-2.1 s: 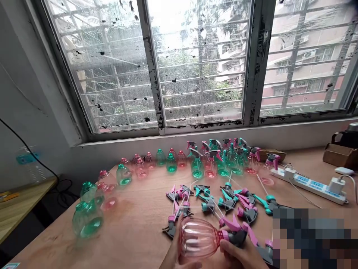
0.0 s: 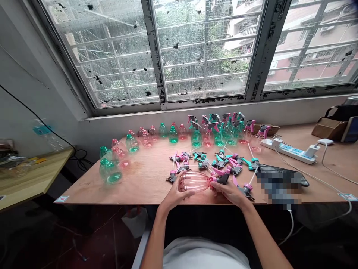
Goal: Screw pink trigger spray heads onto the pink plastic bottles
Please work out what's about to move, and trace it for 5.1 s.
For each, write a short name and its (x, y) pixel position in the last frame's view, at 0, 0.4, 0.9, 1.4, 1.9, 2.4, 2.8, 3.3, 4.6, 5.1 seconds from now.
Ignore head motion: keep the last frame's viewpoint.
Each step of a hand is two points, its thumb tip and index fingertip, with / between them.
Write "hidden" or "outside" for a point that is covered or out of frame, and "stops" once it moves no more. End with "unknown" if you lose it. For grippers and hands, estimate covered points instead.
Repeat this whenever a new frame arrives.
left hand: (193, 186)/(191, 174) (196, 197)/(184, 169) (193, 190)/(182, 167) (195, 192)/(181, 166) (195, 192)/(182, 168) (192, 186)/(189, 172) (193, 185)/(191, 173) (193, 184)/(191, 171) (194, 188)/(181, 167) (194, 188)/(180, 167)
right hand: (211, 182)/(211, 186) (212, 186)/(210, 181) (207, 188)/(207, 187) (210, 182)/(210, 187) (209, 182)/(208, 184) (209, 183)/(207, 184) (210, 181)/(208, 181) stops

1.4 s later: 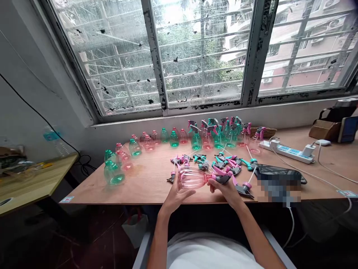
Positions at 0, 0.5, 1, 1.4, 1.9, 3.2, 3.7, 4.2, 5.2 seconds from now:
left hand: (194, 189)/(181, 167) (195, 191)/(182, 168) (192, 186)/(189, 173) (193, 184)/(191, 173) (193, 183)/(190, 172) (194, 187)/(181, 169) stops
right hand: (209, 180)/(209, 186) (208, 181)/(208, 184) (208, 182)/(207, 185) (209, 181)/(207, 181) (209, 182)/(207, 180) (207, 182)/(208, 182) (206, 182)/(207, 180) (207, 181)/(207, 181) (207, 181)/(206, 177)

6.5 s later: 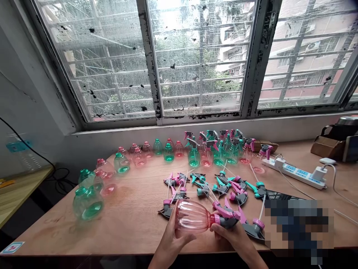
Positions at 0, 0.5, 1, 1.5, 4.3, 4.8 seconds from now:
right hand: (212, 223)/(210, 218) (213, 221)/(214, 229) (213, 222)/(215, 228) (214, 220)/(212, 216) (216, 221)/(215, 221) (215, 221)/(214, 218)

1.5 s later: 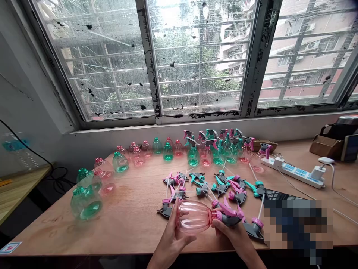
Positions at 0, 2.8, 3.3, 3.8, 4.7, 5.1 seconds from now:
pink and grey trigger spray head: (229, 217) (230, 220) (229, 220) (234, 221) (232, 226) (233, 223)

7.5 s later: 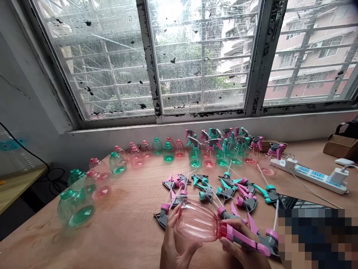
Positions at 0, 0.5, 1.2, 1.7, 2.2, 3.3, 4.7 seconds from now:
left hand: (198, 240)/(181, 211) (196, 238)/(181, 211) (197, 236)/(180, 209) (192, 232)/(184, 210) (194, 234)/(183, 210) (192, 234)/(183, 209) (190, 233)/(183, 211)

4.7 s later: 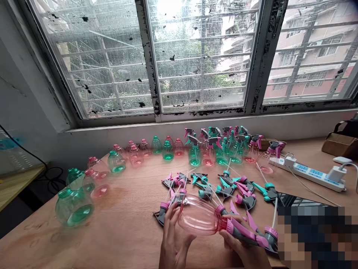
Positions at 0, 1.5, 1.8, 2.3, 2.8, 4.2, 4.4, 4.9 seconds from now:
left hand: (189, 232)/(181, 210) (191, 234)/(183, 210) (195, 238)/(180, 210) (195, 236)/(180, 210) (194, 230)/(182, 210) (193, 233)/(183, 209) (196, 240)/(182, 210) (195, 239)/(180, 210)

